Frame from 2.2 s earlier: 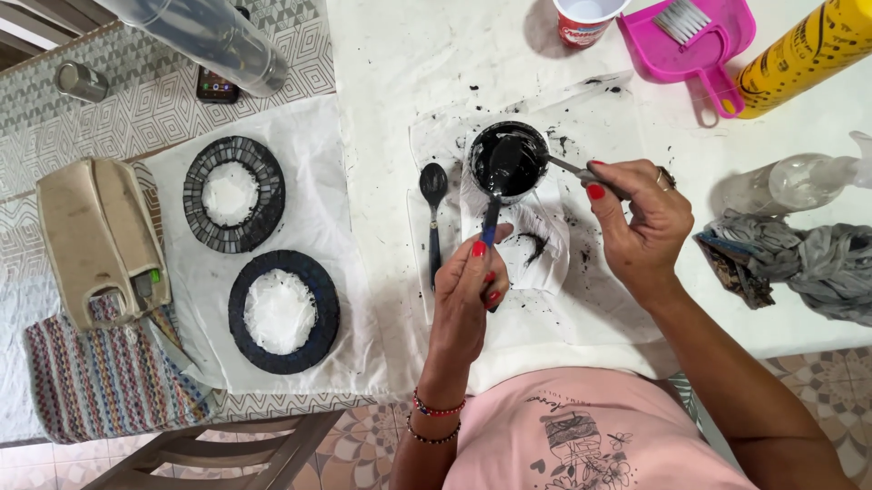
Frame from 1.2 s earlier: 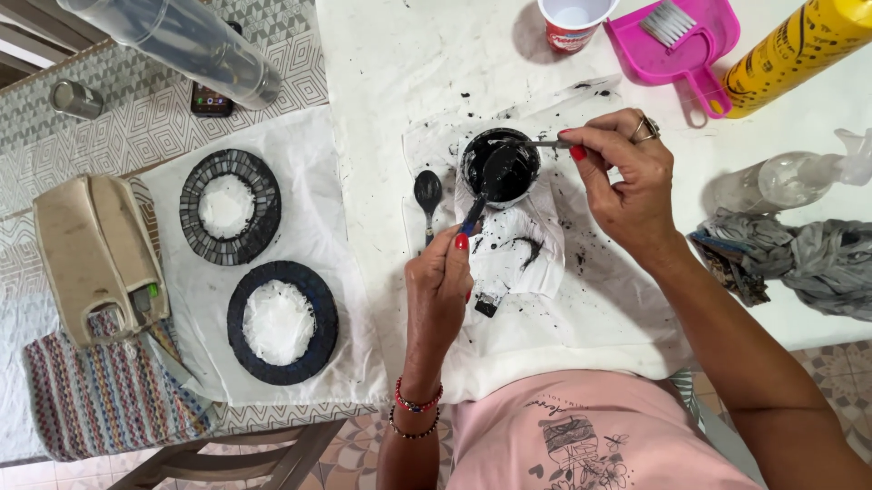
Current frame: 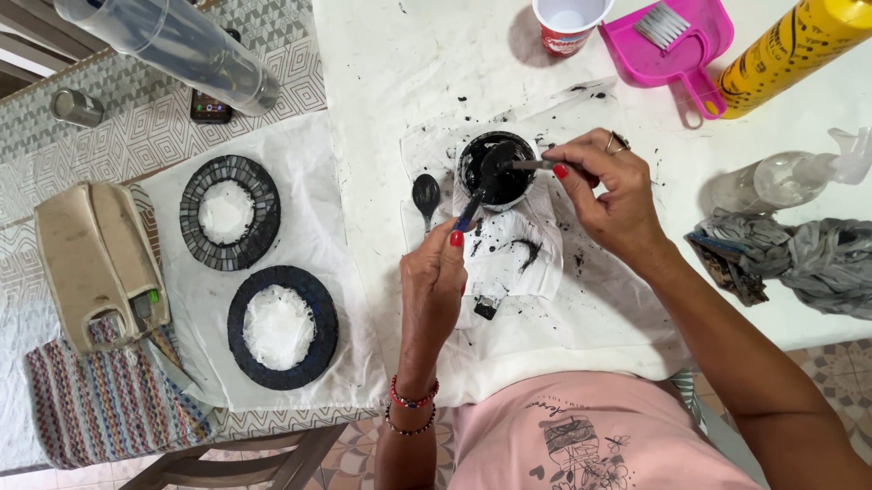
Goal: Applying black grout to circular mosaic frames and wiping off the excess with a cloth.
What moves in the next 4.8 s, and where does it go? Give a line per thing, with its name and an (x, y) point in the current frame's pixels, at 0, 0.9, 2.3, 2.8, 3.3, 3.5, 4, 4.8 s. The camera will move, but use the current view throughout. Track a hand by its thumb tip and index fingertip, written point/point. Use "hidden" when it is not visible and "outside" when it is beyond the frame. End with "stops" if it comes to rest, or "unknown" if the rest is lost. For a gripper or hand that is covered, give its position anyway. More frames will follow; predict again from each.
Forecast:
blue-handled spoon: (481, 193) (484, 194) (479, 195) (474, 190) (471, 186) (467, 184) (416, 221) (372, 192)
dark gray-handled spoon: (426, 214) (426, 214) (426, 214) (426, 214) (426, 214) (426, 214) (426, 214) (369, 200)
thin metal spatula: (531, 165) (533, 154) (539, 154) (547, 177) (579, 185) (589, 174) (563, 170) (569, 147)
left hand: (453, 234)/(475, 227) (456, 234)/(481, 228) (452, 237)/(474, 225) (454, 233)/(477, 223) (453, 231)/(475, 223) (447, 232)/(469, 221) (406, 262)/(417, 257) (377, 239)/(368, 213)
right hand: (554, 162)/(544, 155) (559, 151)/(550, 145) (562, 151)/(553, 147) (569, 191)/(562, 194) (606, 194)/(597, 197) (617, 185)/(613, 182) (585, 181)/(598, 170) (605, 170)/(617, 158)

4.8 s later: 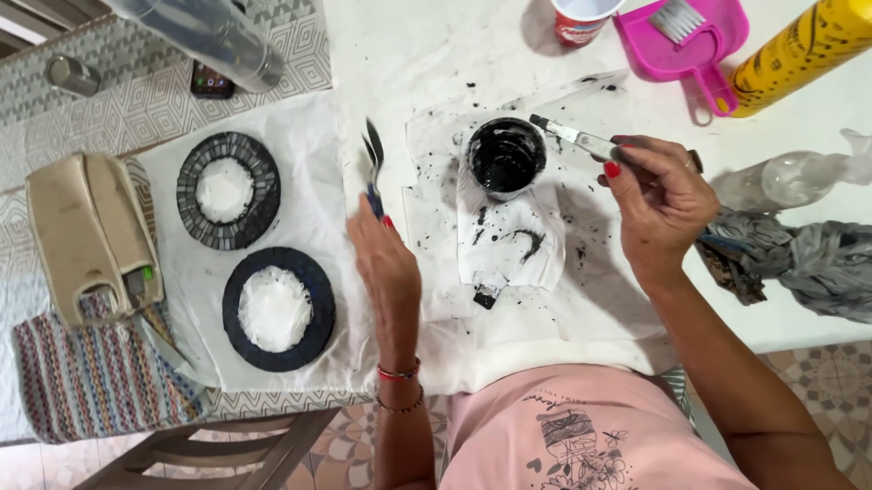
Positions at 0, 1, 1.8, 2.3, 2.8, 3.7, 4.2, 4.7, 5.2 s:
plastic cup of black grout: (505, 157) (505, 157) (507, 156) (391, 199) (399, 234) (412, 246) (422, 250) (460, 285) (454, 287)
stained white paper towel: (511, 238) (511, 238) (511, 238) (511, 238) (470, 233) (459, 262) stops
small plastic scraper card: (486, 294) (486, 294) (486, 294) (486, 294) (486, 294) (472, 297) (510, 265) (462, 260) (475, 242)
right hand: (610, 161)/(622, 150) (640, 18)/outside (605, 215)/(600, 193) (600, 293)/(593, 284) (544, 225)/(536, 221) (492, 291)/(491, 263) (536, 252)/(524, 239) (480, 236)/(474, 235) (495, 224)/(485, 222)

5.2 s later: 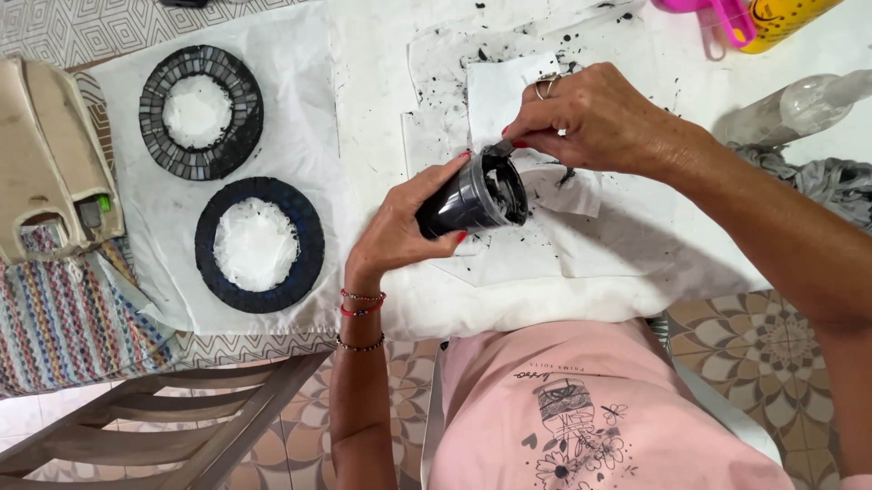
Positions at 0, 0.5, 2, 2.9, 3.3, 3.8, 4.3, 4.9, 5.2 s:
plastic cup of black grout: (476, 196) (471, 183) (482, 184) (498, 175) (513, 190) (531, 186) (524, 177) (500, 204) (471, 185)
small plastic scraper card: (499, 150) (506, 155) (509, 153) (501, 172) (521, 173) (544, 174) (563, 175) (587, 112) (617, 101)
left hand: (458, 233)/(466, 155) (453, 210)/(454, 161) (465, 186)/(462, 155) (508, 202)/(474, 144) (511, 221)/(502, 143) (518, 220)/(514, 136) (513, 213)/(492, 132) (515, 210)/(471, 157) (496, 197)/(424, 148)
right hand: (514, 141)/(504, 137) (518, 157)/(506, 150) (520, 142)/(509, 140) (523, 156)/(522, 171) (541, 172)/(540, 170) (582, 174)/(593, 186) (605, 163)/(601, 177) (615, 133)/(617, 115) (643, 117)/(648, 98)

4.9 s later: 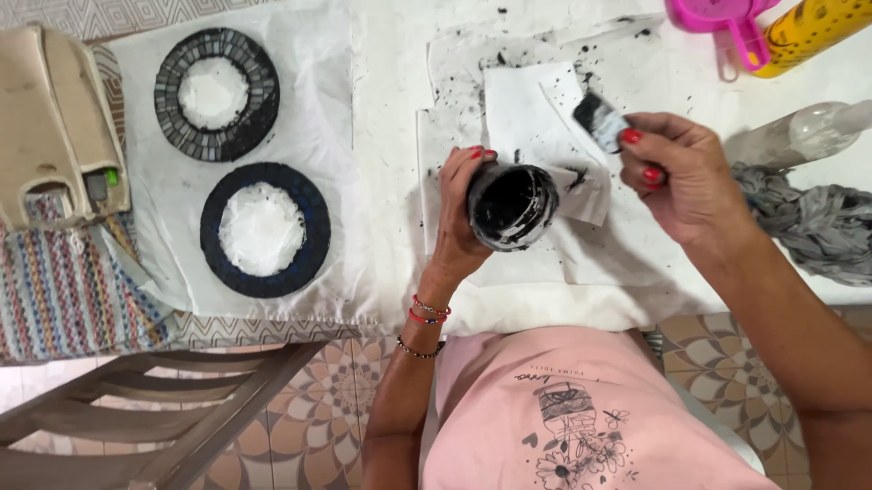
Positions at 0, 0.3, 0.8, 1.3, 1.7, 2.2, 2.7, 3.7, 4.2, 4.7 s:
plastic cup of black grout: (511, 206) (482, 184) outside outside outside stops
stained white paper towel: (542, 139) (542, 139) (542, 139) (542, 139) (542, 139) (550, 134) (551, 126) (546, 137) (562, 127) (526, 157)
small plastic scraper card: (601, 122) (630, 115) hidden hidden hidden hidden hidden hidden hidden hidden
left hand: (522, 214)/(484, 158) (505, 199)/(439, 146) (462, 8)/outside outside (501, 108)/(465, 53) (520, 168)/(522, 151) (532, 137)/(535, 137) (538, 132)/(522, 118) (568, 154)/(582, 115) (525, 170)/(527, 141)
right hand: (625, 145)/(629, 129) (653, 133)/(660, 114) outside outside (581, 136)/(582, 114) (545, 194)/(552, 128) (563, 153)/(565, 141) (556, 158)/(566, 122) (556, 143)/(556, 139) (582, 170)/(550, 161)

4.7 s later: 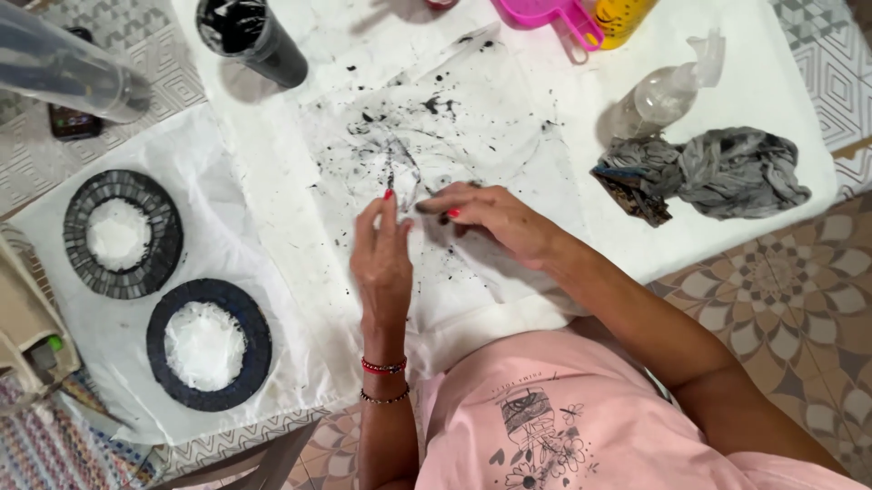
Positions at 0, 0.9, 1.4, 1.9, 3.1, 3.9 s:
stained white paper towel: (406, 207) (405, 228) stops
pink dustpan with small brush: (548, 12) outside outside outside outside outside
white rectangular tray: hidden hidden hidden outside outside (140, 1)
left hand: (405, 223)/(396, 196) (416, 220)/(377, 180) outside outside (146, 19)/(136, 13) (222, 68)/(206, 73)
right hand: (452, 210)/(422, 208) outside unknown

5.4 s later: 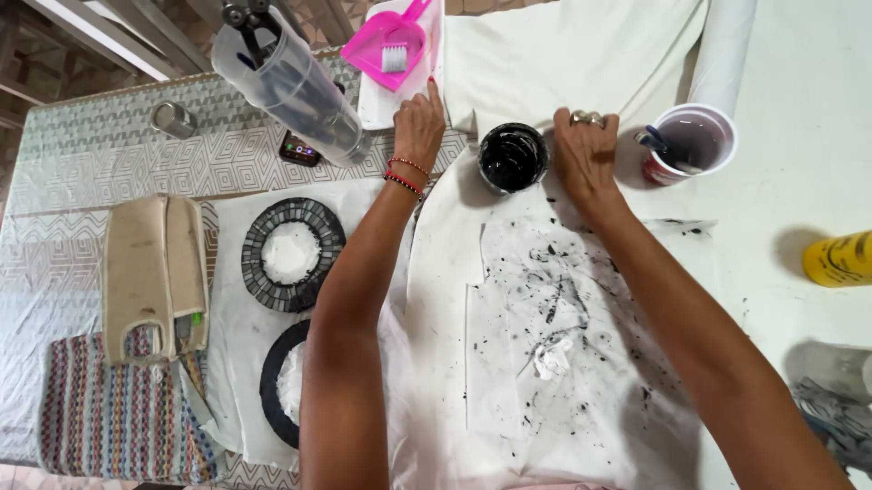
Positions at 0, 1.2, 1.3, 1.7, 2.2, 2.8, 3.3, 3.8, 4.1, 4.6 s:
plastic cup of black grout: (512, 159) (564, 188) (521, 168) (354, 204) (350, 215) stops
red and white yogurt cup: (688, 144) (688, 144) (688, 144) (688, 144) (688, 144) (675, 140) (676, 138) (578, 190) (385, 274) (361, 291)
white rectangular tray: (399, 71) (401, 119) stops
large white table cloth: (654, 265) (642, 268) (642, 265) (621, 280) (617, 295) stops
thin wooden stick: hidden hidden hidden hidden (439, 188) (439, 188) (450, 186) (374, 266) (321, 324) hidden
left hand: (423, 111)/(430, 81) (514, 113)/(529, 85) (517, 141)/(534, 109) (514, 204)/(535, 162) (439, 229)/(411, 199) (462, 213)/(463, 220) (451, 209)/(455, 205) (402, 288)/(375, 272) (334, 310)/(303, 289) (468, 401)/(458, 408)
right hand: (564, 130)/(565, 136) (532, 227)/(620, 140) (483, 220)/(553, 116) (345, 249)/(359, 169) (595, 223)/(634, 209) (642, 165)/(771, 142) (639, 155)/(753, 132) (542, 217)/(612, 179) (376, 315)/(415, 234) (386, 325)/(401, 248)

